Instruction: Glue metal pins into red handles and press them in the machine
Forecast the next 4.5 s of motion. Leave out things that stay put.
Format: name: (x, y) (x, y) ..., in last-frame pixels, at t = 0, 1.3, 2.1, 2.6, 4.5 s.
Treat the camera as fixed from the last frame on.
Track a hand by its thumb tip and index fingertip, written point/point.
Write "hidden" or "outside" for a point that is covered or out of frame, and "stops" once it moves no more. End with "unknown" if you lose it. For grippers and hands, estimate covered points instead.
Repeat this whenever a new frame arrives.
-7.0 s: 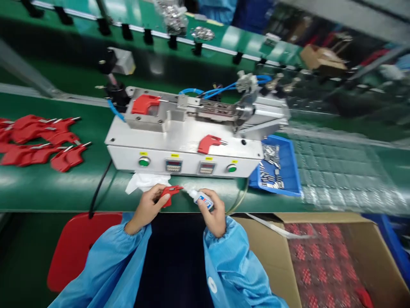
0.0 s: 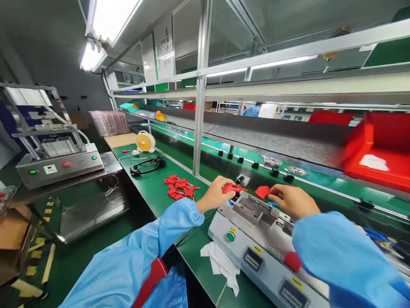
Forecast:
red plastic handle: (231, 188) (251, 209) (244, 207) stops
red plastic handle: (263, 192) (290, 265) (291, 267) stops
left hand: (231, 191)/(233, 184) (249, 215)/(252, 212) (268, 253)/(272, 254) (257, 206)/(259, 208) (226, 229)/(228, 228)
right hand: (268, 195)/(266, 196) (308, 261)/(294, 243) (271, 255)/(259, 237) (311, 278)/(296, 268) outside

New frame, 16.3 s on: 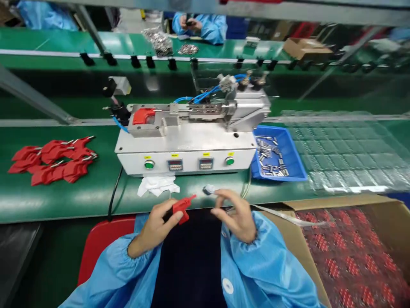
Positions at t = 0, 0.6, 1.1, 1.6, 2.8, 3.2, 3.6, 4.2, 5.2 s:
small white glue bottle: (209, 189) (215, 194) (208, 200) (207, 197) (204, 192) stops
red plastic handle: (143, 115) (143, 115) (143, 115) (143, 115) (143, 115) (143, 115) (144, 110) (201, 131) (202, 139)
red plastic handle: (182, 208) (172, 203) (173, 204) (172, 203) (151, 200) (150, 185) (120, 161) (157, 108) (142, 116)
left hand: (184, 210)/(187, 209) (172, 201)/(178, 202) (174, 203)/(177, 205) (174, 203)/(177, 202) (157, 197)/(153, 191) (151, 185)/(148, 176) (121, 160)/(120, 151) (152, 109)/(152, 111) (160, 159)/(160, 159)
right hand: (208, 206)/(209, 193) (208, 195)/(209, 192) (202, 199)/(204, 200) (202, 199)/(203, 198) (259, 153)/(258, 152) (167, 103)/(164, 105) (153, 108)/(150, 107) (208, 128)/(206, 129) (228, 161)/(228, 159)

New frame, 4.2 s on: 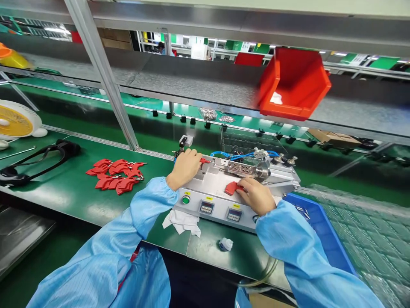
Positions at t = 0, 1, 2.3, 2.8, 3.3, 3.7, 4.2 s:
small white glue bottle: (225, 245) (225, 245) (225, 245) (225, 245) (225, 245) (225, 245) (236, 246)
red plastic handle: (202, 161) (191, 164) stops
red plastic handle: hidden hidden hidden hidden outside (200, 241) (198, 238)
left hand: (199, 161)/(198, 161) (197, 202)/(194, 201) unknown
right hand: (238, 187)/(235, 186) (253, 223)/(252, 221) unknown

